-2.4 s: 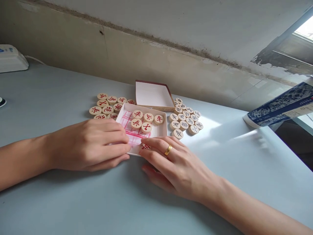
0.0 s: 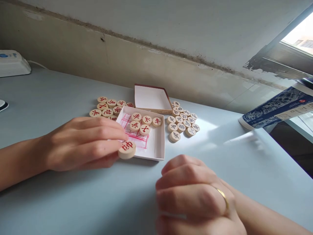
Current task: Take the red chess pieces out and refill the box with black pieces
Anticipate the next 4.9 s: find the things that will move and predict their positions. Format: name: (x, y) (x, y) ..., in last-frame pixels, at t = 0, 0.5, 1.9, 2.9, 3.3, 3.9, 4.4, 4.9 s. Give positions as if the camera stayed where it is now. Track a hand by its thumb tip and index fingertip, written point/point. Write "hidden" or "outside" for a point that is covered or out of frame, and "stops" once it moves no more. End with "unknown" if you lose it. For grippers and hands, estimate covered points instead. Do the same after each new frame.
red chess piece (general): (127, 149) (87, 83) hidden (97, 101) stops
red chess piece (advisor): (145, 129) (145, 129) (145, 137) (138, 147) (126, 127) hidden hidden (109, 96)
white cardboard box tray: (141, 133) (137, 133) (136, 134) (140, 131) (140, 133) (146, 133) (146, 133) (149, 134)
left hand: (118, 150)/(122, 151) (82, 84)/(85, 82) (102, 101)/(101, 107) (126, 154)/(134, 157) (113, 126)/(120, 127) (98, 95)/(102, 98) (109, 112)/(119, 111) (130, 152)/(130, 152)
right hand: (175, 231)/(157, 225) (153, 161)/(148, 161) (141, 164)/(139, 147) (150, 176)/(133, 157) (149, 163)/(136, 152) (164, 137)/(154, 137) (160, 111)/(148, 114) (140, 104)/(130, 112)

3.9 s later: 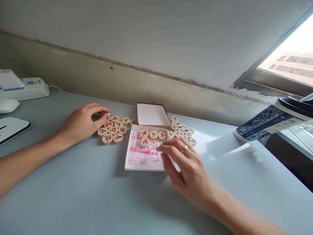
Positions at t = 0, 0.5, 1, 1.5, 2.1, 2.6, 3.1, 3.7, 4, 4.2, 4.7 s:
red chess piece (soldier): (145, 142) (145, 142) (145, 142) (143, 140) (149, 151) (145, 157) (135, 153) (102, 114) (103, 115) (105, 116) (109, 119)
left hand: (107, 114)/(109, 115) (117, 130)/(125, 129) (134, 167)/(134, 167) (134, 165)/(133, 166) (135, 166)/(133, 167) (132, 167)/(139, 161) (125, 144)/(131, 142) (100, 112)/(101, 113) (108, 114)/(107, 119) (111, 114)/(110, 115) (134, 166)/(139, 164)
right hand: (165, 153)/(156, 153) (160, 127)/(150, 130) (143, 122)/(134, 128) (146, 151)/(141, 147) (142, 177)/(142, 156) (151, 179)/(139, 167) (154, 173)/(140, 163) (149, 164)/(146, 162) (149, 165)/(146, 159) (147, 168)/(146, 150) (145, 168)/(148, 143)

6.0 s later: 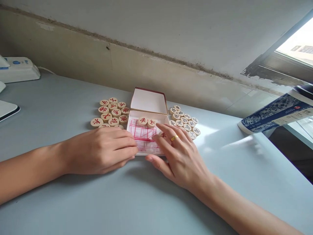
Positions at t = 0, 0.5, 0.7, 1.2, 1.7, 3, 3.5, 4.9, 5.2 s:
red chess piece (chariot): (163, 135) (164, 137) (163, 137) (160, 135) (158, 134) (152, 138) (152, 140) (117, 110) (96, 98)
left hand: (132, 153)/(135, 154) (132, 153)/(134, 153) (132, 153)/(134, 154) (132, 153)/(134, 154) (132, 154)/(135, 154) (132, 153)/(133, 155) (131, 153)/(134, 155) (107, 111)/(117, 107) (100, 92)/(97, 93)
right hand: (146, 155)/(154, 139) (144, 158)/(157, 143) (145, 157)/(159, 143) (147, 153)/(155, 143) (148, 151)/(153, 144) (147, 158)/(145, 141) (146, 156)/(146, 148) (153, 151)/(148, 148) (148, 152)/(151, 155)

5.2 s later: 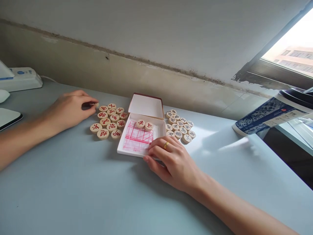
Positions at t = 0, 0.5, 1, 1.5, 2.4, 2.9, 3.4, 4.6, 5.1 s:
red chess piece (soldier): (149, 126) (149, 126) (149, 126) (149, 138) (138, 157) (129, 151) (88, 107) (90, 117) (90, 117)
red chess piece (chariot): (141, 123) (141, 123) (141, 123) (141, 123) (141, 123) (141, 123) (141, 123) (141, 123) (149, 138)
white cardboard box tray: (143, 136) (144, 139) (146, 139) (146, 140) (146, 139) (146, 139) (146, 139) (147, 145) (147, 144)
left hand: (99, 99)/(96, 100) (108, 113)/(113, 114) (129, 156)/(132, 159) (130, 158)/(131, 159) (122, 159)/(133, 161) (120, 154)/(131, 153) (89, 101)/(93, 104) (134, 165)/(130, 170) (131, 166)/(132, 172)
right hand: (145, 156)/(149, 159) (143, 161)/(144, 141) (141, 157)/(141, 132) (142, 161)/(144, 148) (146, 179)/(131, 166) (147, 167)/(136, 155) (146, 162)/(140, 161) (139, 164)/(138, 140) (138, 171)/(143, 149)

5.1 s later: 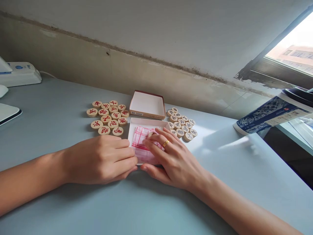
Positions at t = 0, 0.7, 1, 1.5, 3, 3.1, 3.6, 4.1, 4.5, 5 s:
red chess piece (chariot): (151, 135) (147, 137) (140, 145) (90, 92) (94, 110) stops
folded plastic chessboard sheet: (143, 142) (143, 142) (143, 142) (143, 142) (143, 142) (143, 142) (144, 139) (147, 114) (144, 103) (144, 104)
white cardboard box tray: (149, 142) (150, 139) (150, 139) (150, 139) (147, 139) (147, 139) (146, 139) (148, 142) (148, 141) (144, 135)
left hand: (132, 163)/(134, 169) (132, 155)/(136, 152) (130, 151)/(138, 149) (86, 89)/(91, 93) (130, 158)/(125, 161) (131, 159)/(124, 162) (132, 157)/(122, 162) (129, 157)/(122, 162) (131, 157)/(121, 163) (130, 154)/(124, 158)
right hand: (140, 168)/(144, 146) (143, 169)/(143, 148) (143, 183)/(137, 158) (145, 160)/(144, 157) (137, 169)/(142, 155) (138, 170)/(140, 153) (148, 133)/(147, 133) (158, 105)/(162, 111) (152, 87)/(144, 91) (163, 154)/(157, 155)

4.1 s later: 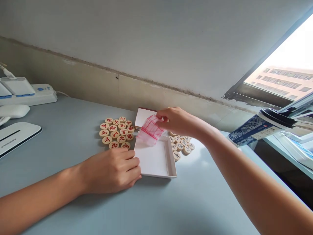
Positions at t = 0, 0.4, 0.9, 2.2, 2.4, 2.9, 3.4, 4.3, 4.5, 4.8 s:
folded plastic chessboard sheet: (151, 129) (147, 119) stops
white cardboard box tray: (154, 155) (154, 154) (150, 149) (150, 149) (150, 150) (151, 151) (151, 151) (151, 148) stops
black chess piece: (176, 156) (176, 156) (176, 156) hidden hidden (177, 155) (176, 157) (174, 154) (161, 177) (158, 180)
left hand: (137, 170)/(131, 174) (138, 170)/(130, 176) (138, 167)/(132, 171) (136, 169)/(133, 172) (137, 168)/(131, 173) (137, 169)/(131, 173) (136, 171)/(133, 173) (138, 164)/(137, 167) (137, 187)/(127, 189) (158, 206)/(147, 200)
right hand: (161, 122)/(164, 127) (155, 106)/(148, 109) (168, 167)/(162, 168) (160, 164)/(163, 167) (170, 154)/(166, 155) (179, 152)/(180, 160) (177, 153)/(176, 158) (175, 155)/(174, 159) (165, 183)/(163, 191) (154, 191)/(152, 193)

